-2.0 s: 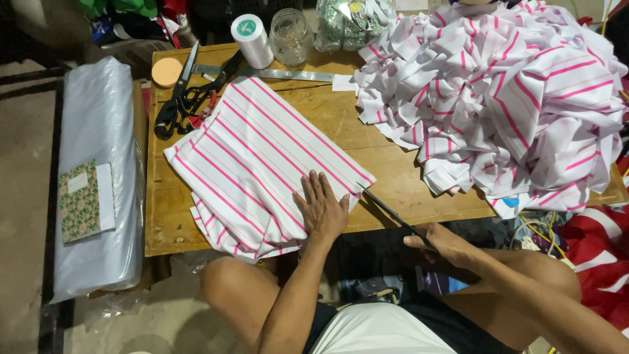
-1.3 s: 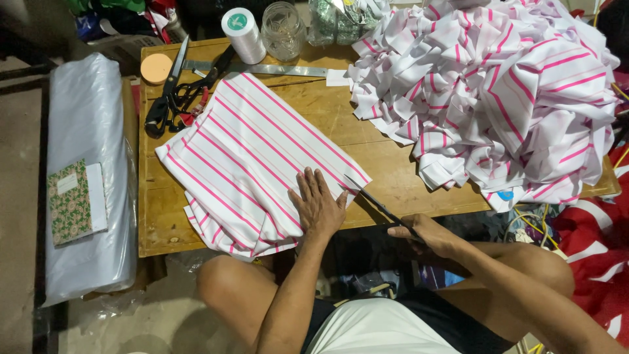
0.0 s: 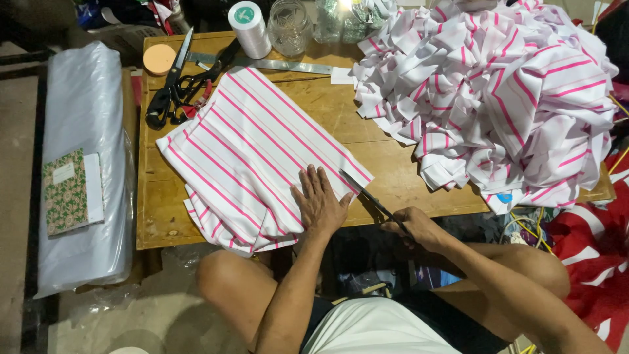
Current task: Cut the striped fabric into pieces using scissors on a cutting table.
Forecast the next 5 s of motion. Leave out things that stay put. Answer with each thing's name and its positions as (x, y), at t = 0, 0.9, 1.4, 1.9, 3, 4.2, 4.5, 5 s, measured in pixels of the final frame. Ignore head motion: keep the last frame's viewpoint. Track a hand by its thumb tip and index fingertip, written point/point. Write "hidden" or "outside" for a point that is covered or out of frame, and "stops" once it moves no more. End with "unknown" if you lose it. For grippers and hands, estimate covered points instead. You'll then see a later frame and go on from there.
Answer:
large black tailor's scissors: (383, 209) (364, 192) (358, 188) (353, 184) (340, 170) (314, 147) (310, 144) (303, 137)
left hand: (353, 193)/(321, 169) (353, 197)/(322, 170) (352, 198)/(323, 169) (350, 202)/(323, 170) (340, 214)/(324, 171) (342, 209)/(328, 195) (341, 206)/(326, 190) (334, 206)/(327, 192)
right hand: (380, 228)/(397, 235) (360, 209)/(375, 214) (351, 202)/(367, 209) (346, 201)/(361, 207) (333, 184)/(349, 191) (314, 161)/(325, 170) (310, 158)/(322, 164) (302, 150)/(315, 157)

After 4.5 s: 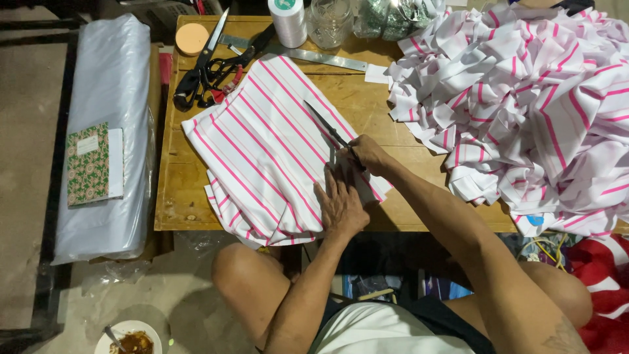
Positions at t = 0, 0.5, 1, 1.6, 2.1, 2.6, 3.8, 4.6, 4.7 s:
large black tailor's scissors: (338, 139) (332, 131) (353, 148) (363, 157) (424, 165) (402, 209) (374, 189) (367, 180) (366, 180)
white fabric with pink stripes: (276, 150) (276, 150) (276, 150) (292, 158) (317, 176) (319, 197) stops
narrow strip of striped fabric: hidden hidden hidden hidden (385, 153) (406, 177) stops
left hand: (365, 206)/(351, 188) (357, 206)/(351, 190) (368, 206)/(350, 173) (330, 182)/(300, 144) (335, 193)/(326, 168) (331, 182)/(316, 138) (329, 187)/(320, 138) stops
right hand: (336, 153)/(347, 160) (329, 145)/(341, 152) (365, 176)/(362, 177) (385, 180)/(383, 166) (438, 204)/(441, 191) (393, 225)/(410, 236) (367, 203)/(380, 213) (358, 195)/(374, 203) (358, 196)/(372, 205)

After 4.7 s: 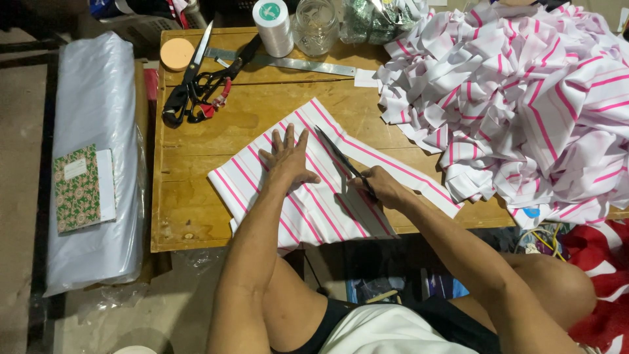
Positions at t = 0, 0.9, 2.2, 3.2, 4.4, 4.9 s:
large black tailor's scissors: (352, 169) (337, 153) (325, 141) (333, 188) (334, 185) (362, 168)
white fabric with pink stripes: (302, 180) (302, 180) (302, 180) (302, 180) (272, 180) (279, 177)
left hand: (316, 182)/(305, 133) (318, 185)/(306, 133) (317, 187)/(305, 135) (420, 193)/(404, 153) (252, 142)/(232, 127) (271, 145)/(243, 115)
right hand: (346, 185)/(360, 192) (332, 169)/(347, 180) (320, 157)/(334, 166) (353, 205)/(355, 199) (352, 213)/(355, 201) (375, 199)/(379, 188)

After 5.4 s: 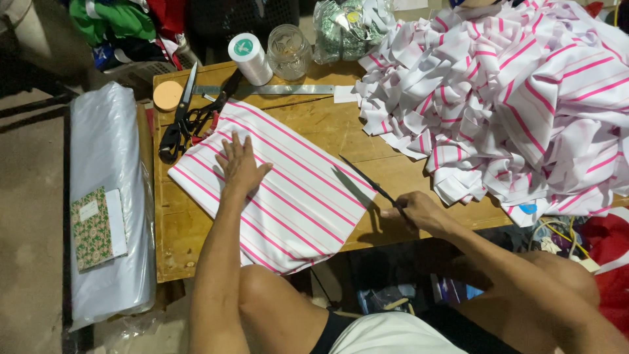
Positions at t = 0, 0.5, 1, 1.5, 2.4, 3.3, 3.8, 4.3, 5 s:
large black tailor's scissors: (380, 191) (419, 224) (406, 215) (391, 215) (388, 213) (370, 202) (360, 195) (350, 187) (341, 180)
white fabric with pink stripes: (273, 187) (265, 180) (259, 178) stops
left hand: (270, 165)/(247, 138) (332, 212)/(305, 177) (349, 202)/(320, 186) (348, 203)/(319, 185) (353, 206)/(321, 187) (354, 206)/(321, 186) (355, 206)/(323, 186) (355, 209)/(325, 186) (345, 218)/(327, 186)
right hand: (394, 214)/(397, 220) (425, 242)/(444, 249) (409, 237)/(428, 243) (391, 236)/(411, 239) (391, 237)/(412, 240) (371, 222)/(389, 227) (359, 215)/(379, 218) (351, 208)/(367, 210) (343, 201)/(357, 202)

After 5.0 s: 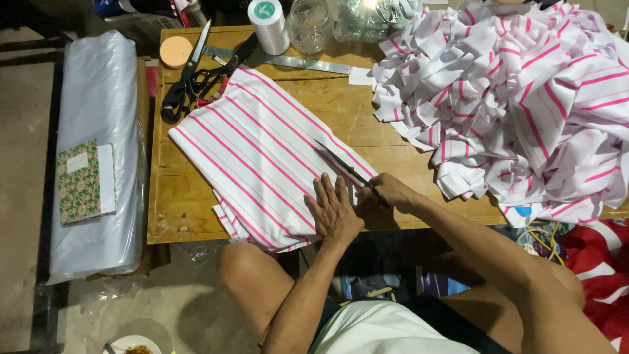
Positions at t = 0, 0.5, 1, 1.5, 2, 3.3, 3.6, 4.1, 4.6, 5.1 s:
large black tailor's scissors: (354, 173) (344, 166) (336, 160) (332, 156) (325, 151) (334, 155) (359, 141) (391, 148) (420, 176) (410, 241)
white fabric with pink stripes: (268, 160) (268, 160) (268, 160) (268, 160) (268, 160) (268, 160) (270, 157) (303, 175) (317, 190) (316, 190)
left hand: (355, 212)/(340, 178) (354, 213)/(338, 181) (355, 215)/(338, 182) (358, 213)/(338, 189) (362, 212)/(342, 201) (358, 214)/(339, 189) (324, 192)/(302, 161) (349, 231)/(336, 196) (338, 187)/(317, 149) (345, 175)/(317, 147)
right hand: (354, 194)/(368, 198) (344, 184)/(359, 190) (338, 179)/(352, 184) (332, 174)/(346, 182) (332, 166)/(338, 175) (343, 176)/(343, 182) (373, 174)/(374, 163) (416, 178)/(414, 167) (442, 212)/(442, 200) (405, 263)/(425, 273)

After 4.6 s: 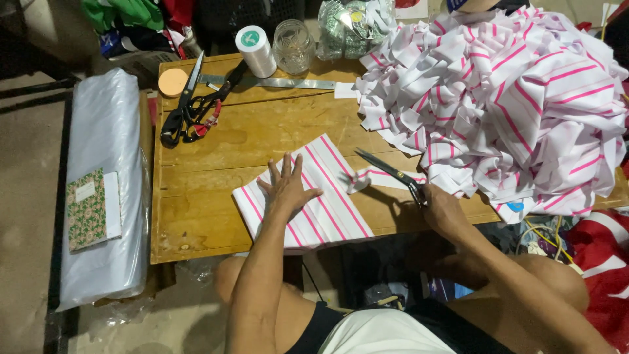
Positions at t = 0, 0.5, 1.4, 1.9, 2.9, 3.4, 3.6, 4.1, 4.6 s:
large black tailor's scissors: (401, 177) (393, 239) (390, 235) (386, 232) (338, 113) (301, 114) (307, 118) (352, 145) (373, 234)
white fabric with pink stripes: (303, 197) (300, 197) (303, 201) (306, 202) (327, 200) (280, 198) (283, 194) stops
left hand: (320, 192)/(299, 158) (327, 180)/(299, 156) (299, 157)/(298, 162) (290, 152)/(293, 153) (303, 201)/(305, 196) (290, 167)/(290, 168) (306, 197)/(299, 168) (324, 203)/(296, 160) (325, 201)/(294, 158)
right hand: (425, 210)/(424, 198) (389, 260)/(410, 268) (382, 250)/(398, 260) (381, 252)/(396, 259) (338, 149)/(341, 144) (310, 150)/(315, 145) (315, 153)/(319, 146) (363, 179)/(367, 172) (367, 251)/(383, 259)

